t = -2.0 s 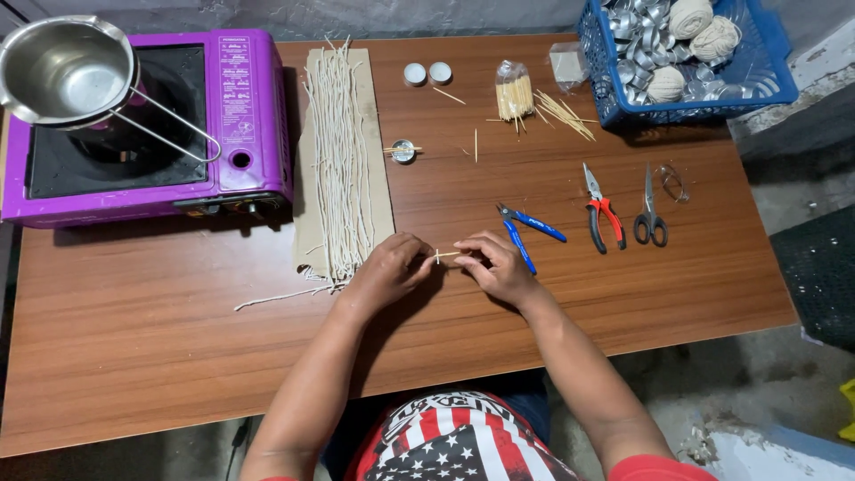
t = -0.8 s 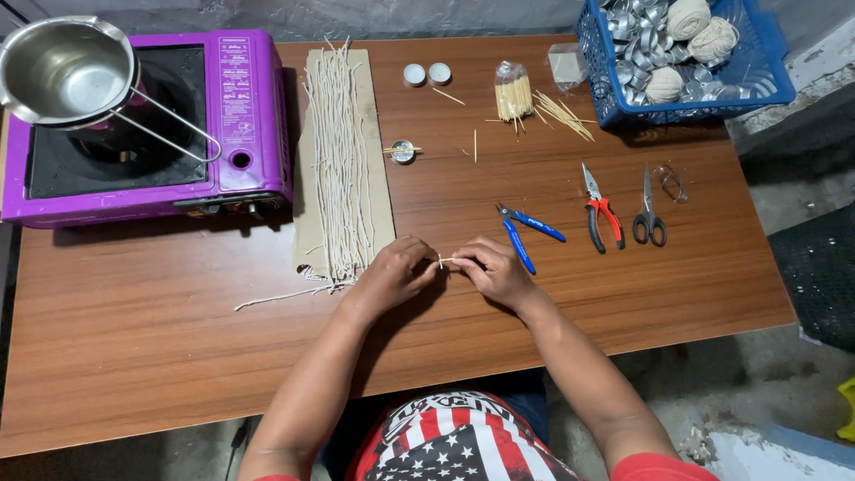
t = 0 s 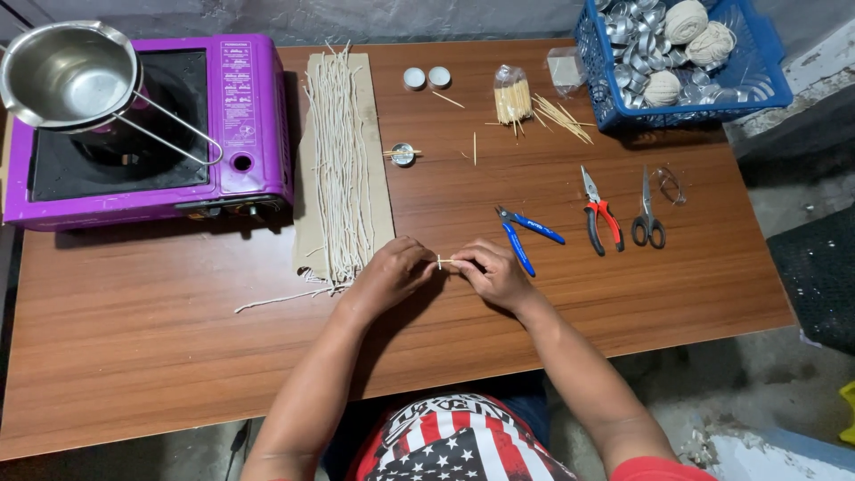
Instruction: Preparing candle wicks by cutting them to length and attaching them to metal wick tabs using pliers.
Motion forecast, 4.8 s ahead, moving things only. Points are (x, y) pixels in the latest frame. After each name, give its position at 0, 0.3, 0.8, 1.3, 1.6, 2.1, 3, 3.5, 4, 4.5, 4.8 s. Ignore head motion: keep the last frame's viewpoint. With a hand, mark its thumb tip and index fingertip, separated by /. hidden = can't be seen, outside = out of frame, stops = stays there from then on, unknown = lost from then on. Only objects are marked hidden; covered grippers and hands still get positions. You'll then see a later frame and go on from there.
toothpick pair clamping a short wick: (441, 262) (442, 262) (442, 260) (441, 260) (438, 252) (432, 246) (427, 237) (420, 237) (408, 235) (417, 239) (425, 246)
aluminium tealight cup: hidden hidden hidden hidden hidden hidden (673, 42) (487, 163) (415, 183) (406, 184) (406, 184)
left hand: (435, 265)/(433, 261) (434, 270)/(436, 264) (436, 266)/(438, 261) (433, 265)/(436, 260) (427, 264)/(431, 254) (419, 257)/(427, 248) (414, 250)/(418, 241) (404, 247)/(410, 243) (391, 246)/(400, 239) (395, 245)/(405, 237) (409, 247)/(410, 246)
right hand: (453, 261)/(452, 261) (453, 262)/(451, 262) (456, 260)/(453, 260) (454, 260)/(452, 261) (457, 253)/(454, 249) (653, 68)/(656, 62) (653, 37)/(656, 32) (488, 184)/(492, 153) (412, 197)/(413, 166) (426, 247)/(424, 227) (433, 250)/(432, 247)

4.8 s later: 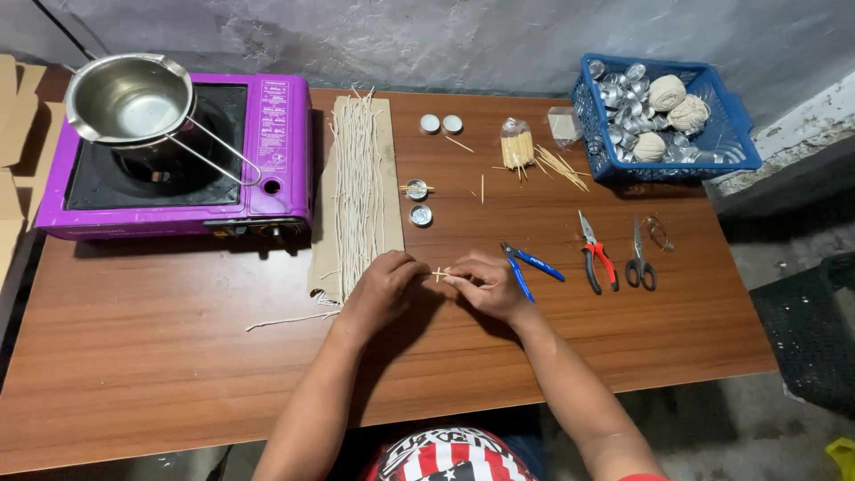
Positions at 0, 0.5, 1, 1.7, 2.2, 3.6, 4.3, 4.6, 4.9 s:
toothpick pair clamping a short wick: (438, 274) (439, 274) (438, 274) (439, 274) (439, 271) (432, 222) (422, 214) stops
left hand: (422, 274)/(424, 273) (428, 280)/(429, 275) (426, 278)/(424, 277) (429, 278)/(426, 275) (426, 275)/(427, 273) (406, 269)/(409, 259) (411, 276)/(411, 270) stops
right hand: (447, 278)/(445, 275) (448, 277)/(446, 274) (451, 277)/(446, 276) (447, 277)/(449, 273) (449, 275)/(449, 268) (451, 226)/(446, 222) (436, 216)/(433, 207) stops

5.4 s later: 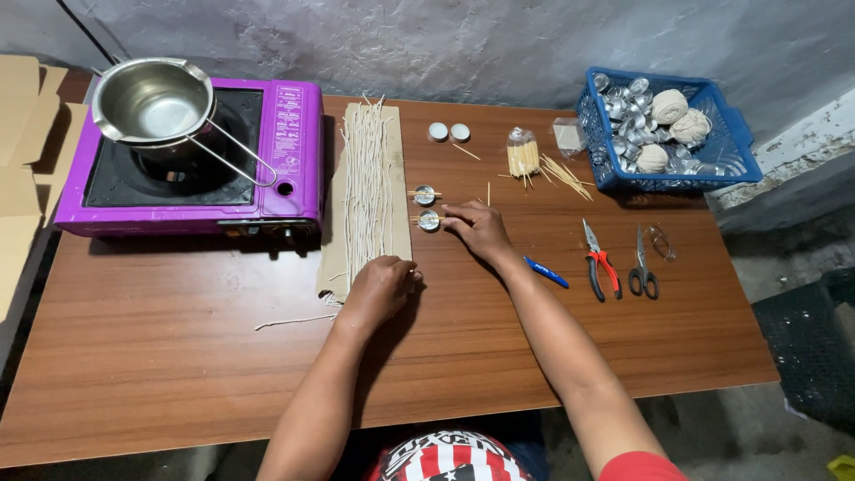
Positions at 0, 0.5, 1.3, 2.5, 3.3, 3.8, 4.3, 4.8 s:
black-handled scissors: (643, 267) (643, 267) (643, 267) (644, 267) (634, 260) (622, 259) (630, 255) (637, 272)
small coil of thin wire: (660, 242) (660, 242) (660, 242) (660, 242) (644, 245) (633, 248) (639, 242) (633, 264)
left hand: (413, 279)/(414, 269) (369, 275)/(371, 271) (366, 302)/(366, 300) (359, 311)/(358, 310) (352, 320)/(358, 317) stops
right hand: (444, 221)/(441, 205) (481, 279)/(479, 268) (525, 280)/(521, 275) (650, 285)/(651, 279) (633, 285)/(637, 277) (628, 282)/(633, 262) (659, 266)/(627, 248) (645, 284)/(648, 293)

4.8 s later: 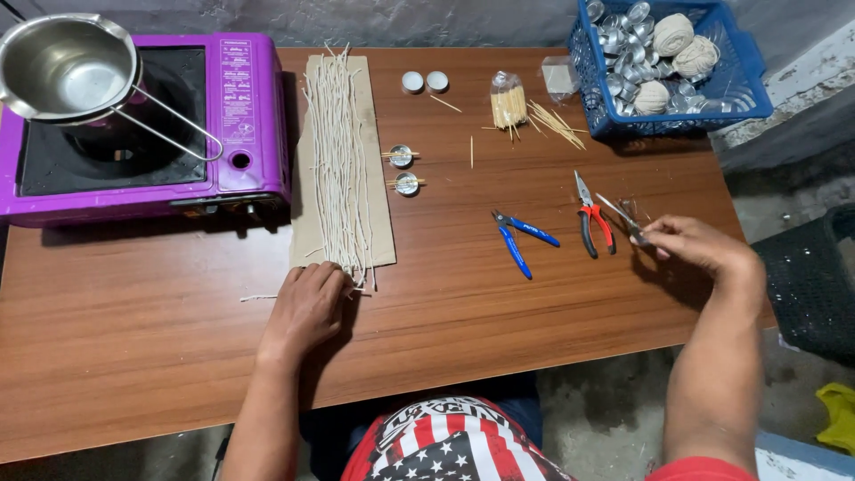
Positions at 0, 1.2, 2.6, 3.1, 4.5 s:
black-handled scissors: (631, 224) (660, 215) (603, 214) (425, 312) (405, 310)
long white wick string: (275, 297) (274, 293) (276, 289) (275, 287) (261, 287)
right hand: (640, 237)/(643, 245) (669, 231)/(676, 208) (607, 240)/(602, 204) (430, 327)/(423, 314) (397, 326)/(399, 297)

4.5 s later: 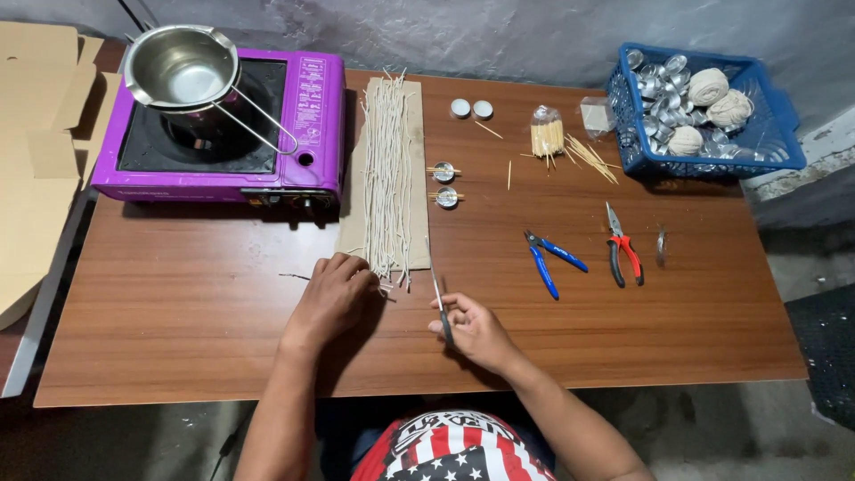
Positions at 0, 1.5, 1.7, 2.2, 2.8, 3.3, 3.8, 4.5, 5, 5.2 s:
black-handled scissors: (442, 311) (665, 242) (665, 242) (665, 244) (663, 231) (666, 240) stops
short white wick piece: (389, 298) hidden hidden hidden (442, 283) stops
pair of wooden toothpicks: hidden hidden hidden hidden hidden hidden (554, 161) (555, 182) (477, 244) (452, 264)
left hand: (371, 284)/(369, 284) (370, 305)/(377, 292) (383, 295)/(382, 294) (436, 288)/(437, 281) (397, 259)/(400, 254) (405, 260)/(406, 257) (404, 258)/(404, 256) (412, 259)/(416, 254) (438, 259)/(442, 253) (442, 262)/(440, 251)
right hand: (430, 328)/(433, 302) (677, 263)/(673, 255) (676, 262)/(673, 256) (670, 264)/(667, 255) (652, 252)/(652, 241) (626, 219)/(624, 212) (543, 168)/(554, 169) (566, 197)/(562, 195) (484, 259)/(482, 256) (460, 278)/(457, 272)

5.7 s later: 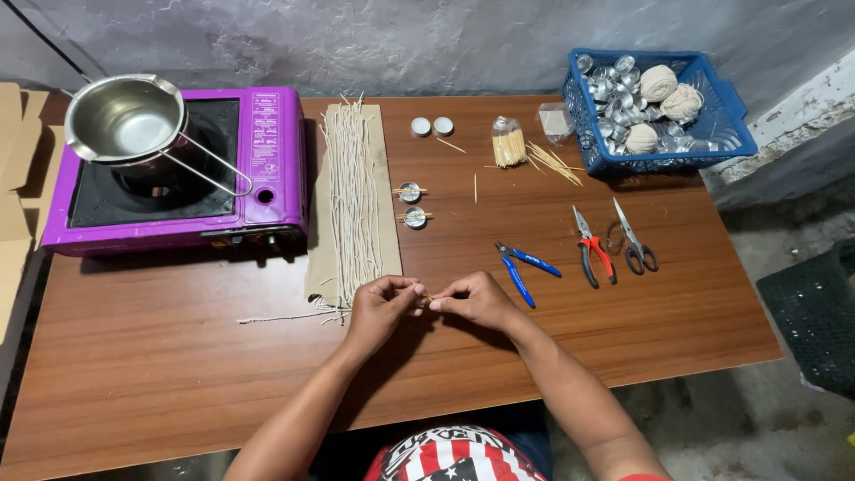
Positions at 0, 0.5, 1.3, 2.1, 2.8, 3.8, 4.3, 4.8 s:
pair of wooden toothpicks: (427, 297) (428, 293) (427, 294) (426, 292) (426, 291) (409, 281) (422, 280) (430, 287)
left hand: (421, 288)/(418, 284) (418, 286)/(414, 282) (420, 289)/(415, 279) (420, 290)/(412, 283) (418, 296)/(418, 289) (401, 285)/(403, 284) (417, 289)/(419, 282) (423, 296)/(425, 289)
right hand: (434, 310)/(430, 301) (433, 301)/(429, 293) (435, 304)/(430, 292) (437, 299)/(432, 290) (438, 293)/(435, 290) (460, 217)/(456, 210) (454, 286)/(450, 280) (438, 294)/(434, 287)

